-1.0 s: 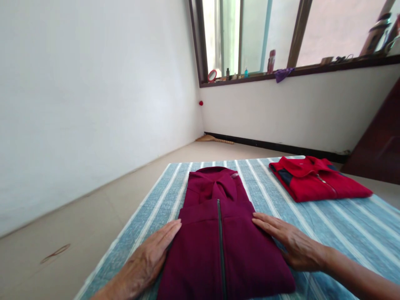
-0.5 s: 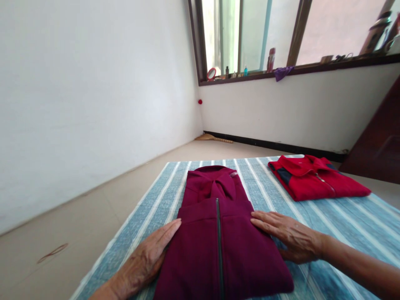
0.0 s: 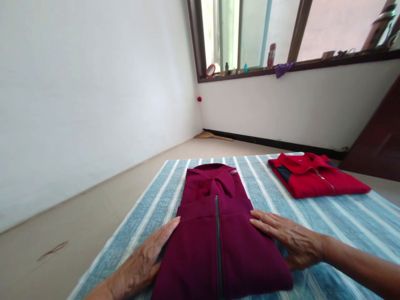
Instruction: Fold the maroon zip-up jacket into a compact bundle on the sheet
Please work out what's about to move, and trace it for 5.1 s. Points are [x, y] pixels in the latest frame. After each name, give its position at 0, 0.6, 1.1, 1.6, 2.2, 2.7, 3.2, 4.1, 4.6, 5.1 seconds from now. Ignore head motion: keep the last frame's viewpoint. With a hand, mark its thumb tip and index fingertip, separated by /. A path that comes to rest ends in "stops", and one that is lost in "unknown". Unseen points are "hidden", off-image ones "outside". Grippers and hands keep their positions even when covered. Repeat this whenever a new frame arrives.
maroon zip-up jacket: [218, 227] [218, 226] [217, 215] outside outside outside [219, 251] [218, 239] stops
left hand: [170, 257]/[178, 223] [171, 241]/[183, 220] unknown
right hand: [277, 266]/[251, 223] [265, 249]/[248, 224] [269, 222]/[250, 206] outside outside outside [268, 237]/[261, 240] [253, 215]/[257, 231] [252, 214]/[260, 232] [250, 211]/[256, 214]

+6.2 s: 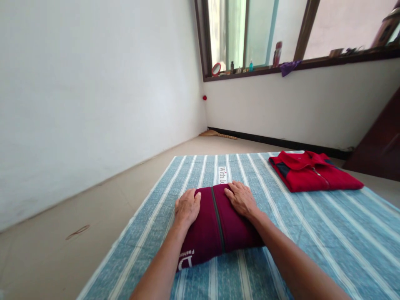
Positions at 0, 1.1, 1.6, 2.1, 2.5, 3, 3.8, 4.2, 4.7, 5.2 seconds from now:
maroon zip-up jacket: [219, 223] [220, 222] [229, 256] outside outside outside outside outside outside outside
left hand: [198, 194]/[199, 192] [192, 198]/[187, 199] [166, 289]/[176, 253] outside outside outside outside outside/[191, 280] [214, 263]/[212, 258] [218, 271]/[213, 268]
right hand: [226, 189]/[226, 188] [236, 184]/[238, 189] [293, 263]/[272, 233] outside outside outside outside outside outside outside

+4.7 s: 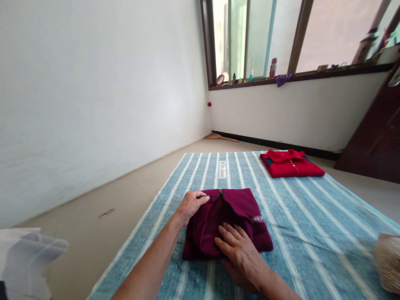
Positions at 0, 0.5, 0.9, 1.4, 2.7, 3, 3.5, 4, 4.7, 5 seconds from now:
left hand: [212, 199]/[211, 201] [214, 202]/[211, 203] [212, 201]/[208, 204] [212, 200]/[210, 202] [210, 197]/[212, 196] [210, 198]/[215, 198] [236, 229]/[237, 233] [246, 243]/[247, 241] [246, 242]/[248, 246] [245, 242]/[248, 245]
right hand: [224, 262]/[212, 241] [225, 263]/[212, 241] [222, 265]/[212, 240] [194, 248]/[207, 248] [205, 250]/[207, 254] [204, 250]/[207, 254] [229, 274]/[221, 280] [253, 235]/[252, 245] [253, 237]/[256, 253] [254, 244]/[253, 252]

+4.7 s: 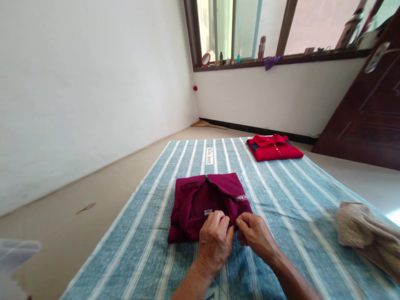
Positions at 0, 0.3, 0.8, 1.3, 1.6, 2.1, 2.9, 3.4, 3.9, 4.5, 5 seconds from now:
left hand: [229, 224]/[231, 227] [228, 224]/[231, 226] [229, 225]/[234, 221] [230, 220]/[234, 219] [230, 220]/[234, 219] [230, 220]/[235, 221] [230, 219]/[233, 220] [228, 228]/[234, 219] [215, 233]/[215, 221] [208, 225]/[211, 221] [202, 225]/[210, 222]
right hand: [236, 219]/[238, 232] [236, 224]/[236, 231] [235, 219]/[232, 224] [235, 219]/[231, 222] [236, 219]/[232, 223] [238, 217]/[236, 226] [239, 226]/[237, 234] [246, 265]/[239, 262] [230, 232]/[224, 225] [231, 214]/[232, 221] [223, 217]/[222, 222]

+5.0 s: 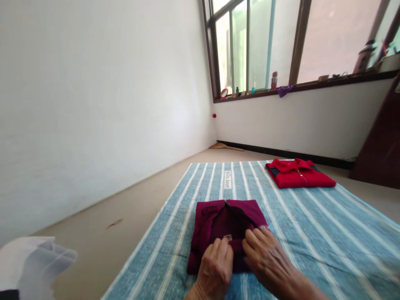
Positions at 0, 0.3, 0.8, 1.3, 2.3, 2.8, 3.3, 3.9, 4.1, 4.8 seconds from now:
left hand: [225, 253]/[233, 252] [225, 254]/[233, 253] [219, 252]/[227, 246] [223, 250]/[229, 252] [218, 255]/[223, 251] [216, 256]/[221, 247] [218, 255]/[221, 258] [217, 257]/[221, 251] [218, 256]/[221, 255] [224, 266]/[228, 264]
right hand: [247, 247]/[246, 254] [240, 243]/[239, 251] [239, 247]/[242, 259] [240, 247]/[236, 251] [240, 252]/[237, 260] [243, 257]/[237, 261] [243, 258]/[237, 262] [243, 258]/[237, 261] [242, 258]/[238, 260] [248, 274]/[239, 255]

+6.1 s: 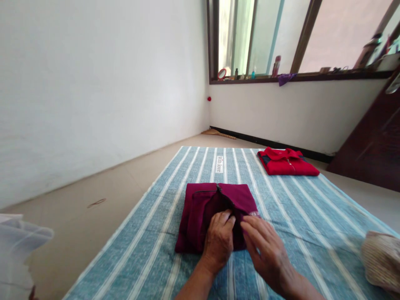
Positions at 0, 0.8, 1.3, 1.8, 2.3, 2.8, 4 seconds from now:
left hand: [230, 223]/[236, 218] [231, 226]/[241, 215] [237, 228]/[245, 215] [238, 229]/[247, 217] [238, 230]/[248, 221] [239, 230]/[249, 220] [242, 230]/[250, 218]
right hand: [251, 237]/[240, 226] [237, 193]/[233, 192] [236, 192]/[238, 189] [228, 195]/[234, 197] [231, 198]/[229, 198] [232, 197]/[235, 201] [235, 200]/[237, 204]

